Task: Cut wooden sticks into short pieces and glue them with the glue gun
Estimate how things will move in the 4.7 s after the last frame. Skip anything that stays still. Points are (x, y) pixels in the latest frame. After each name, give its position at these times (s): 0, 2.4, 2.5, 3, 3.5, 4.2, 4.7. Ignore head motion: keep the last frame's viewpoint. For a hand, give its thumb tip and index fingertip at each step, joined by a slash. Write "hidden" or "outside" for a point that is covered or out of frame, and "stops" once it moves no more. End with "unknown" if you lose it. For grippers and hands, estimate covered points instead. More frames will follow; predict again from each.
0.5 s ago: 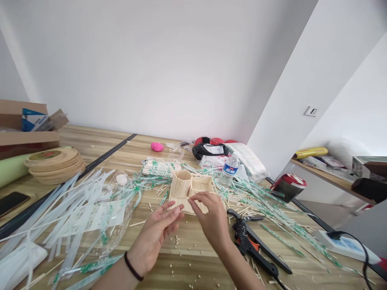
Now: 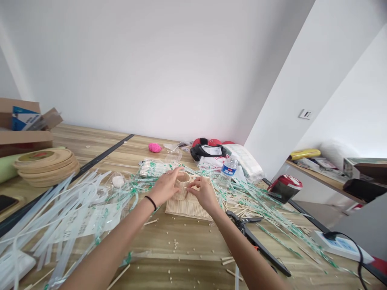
left hand: (183, 188)/(186, 170) (189, 184)/(190, 179) unknown
right hand: (188, 185)/(188, 181) (188, 183)/(189, 179) (188, 183)/(189, 179) (188, 183)/(189, 180) (193, 190)/(194, 194) (207, 228)/(203, 229) (211, 257)/(203, 254)

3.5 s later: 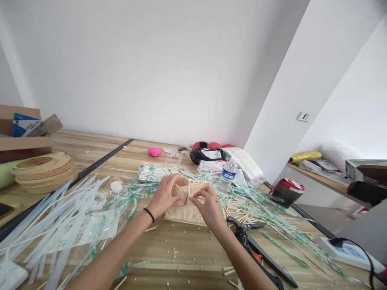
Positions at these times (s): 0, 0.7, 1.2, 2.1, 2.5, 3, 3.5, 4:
tiny cut wooden bit: hidden hidden hidden (169, 281) (170, 285) outside outside (165, 287)
left hand: (182, 195)/(183, 174) (160, 217)/(156, 221) (155, 260)/(153, 271) (158, 288)/(163, 281) outside outside (165, 288)/outside (165, 285)/outside
right hand: (192, 195)/(194, 199) (207, 236)/(203, 236) (211, 267)/(203, 263) (172, 280)/(167, 286) (176, 277)/(171, 285) (171, 288)/outside outside/(159, 289) (215, 273)/(212, 260)

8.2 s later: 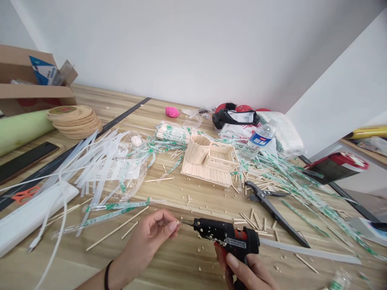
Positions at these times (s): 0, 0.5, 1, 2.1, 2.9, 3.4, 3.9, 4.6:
tiny cut wooden bit: (178, 222) (178, 221) (176, 219) (180, 227) stops
tiny cut wooden bit: hidden hidden hidden (200, 222) (182, 228) stops
left hand: (179, 221)/(176, 231) (179, 218)/(176, 229) (178, 216)/(175, 227) (182, 224)/(179, 234) (176, 227)/(180, 235) (177, 228)/(182, 238) (176, 226)/(181, 235) (176, 228)/(182, 231)

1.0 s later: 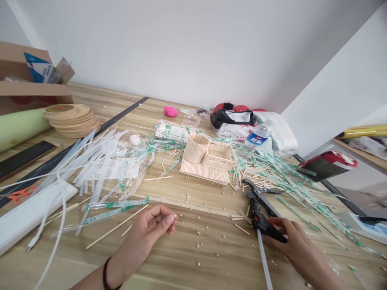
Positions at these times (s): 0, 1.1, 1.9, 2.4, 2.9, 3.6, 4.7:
tiny cut wooden bit: (175, 216) (180, 223) (178, 225) (179, 226) (178, 223) stops
tiny cut wooden bit: hidden (198, 219) (182, 225) stops
left hand: (178, 212)/(175, 223) (182, 221)/(179, 230) (176, 223)/(180, 232) (177, 224)/(181, 234) (176, 222)/(180, 231) (176, 224)/(182, 227) (181, 220)/(180, 228)

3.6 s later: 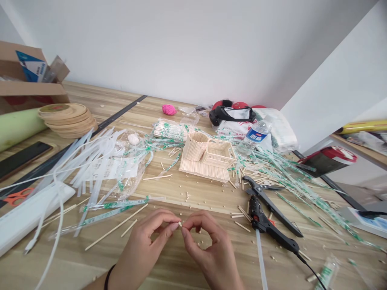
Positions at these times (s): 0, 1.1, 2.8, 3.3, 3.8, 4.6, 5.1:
black hot glue gun: (259, 218) (260, 219) hidden (219, 224) (220, 224) (221, 226) (235, 222)
tiny cut wooden bit: (180, 224) (179, 222) (175, 214) stops
tiny cut wooden bit: (181, 225) (180, 224) (175, 214) stops
left hand: (176, 224)/(181, 226) (181, 219)/(180, 228) (176, 211)/(175, 218) stops
right hand: (186, 226)/(184, 232) (275, 240)/(269, 219) unknown

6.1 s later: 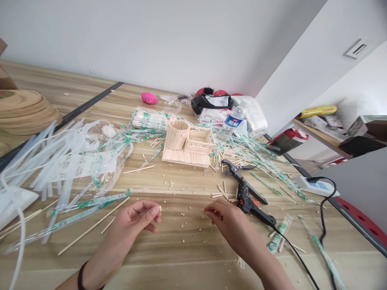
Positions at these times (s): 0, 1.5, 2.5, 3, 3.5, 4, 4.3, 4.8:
black hot glue gun: (247, 202) (247, 202) (247, 202) (247, 202) (247, 202) (247, 202) (246, 202) (258, 193)
tiny cut wooden bit: (160, 209) (164, 216) (164, 218) (163, 214) (166, 214) (163, 214) (164, 218) (165, 217)
tiny cut wooden bit: (161, 209) (164, 216) (165, 218) (164, 214) (167, 215) (163, 215) (164, 219) (166, 218)
left hand: (160, 206)/(161, 214) (164, 212)/(166, 219) (162, 216)/(165, 224) (161, 213)/(164, 220) (163, 215)/(167, 217) (164, 212)/(163, 214) (166, 215)/(163, 218) (168, 216)/(164, 218)
right hand: (210, 210)/(205, 217) (166, 219)/(167, 217) (163, 220)/(165, 218) (168, 217)/(166, 218) (170, 217)/(167, 221) (194, 210)/(191, 203) (258, 216)/(258, 200) (246, 197)/(245, 195)

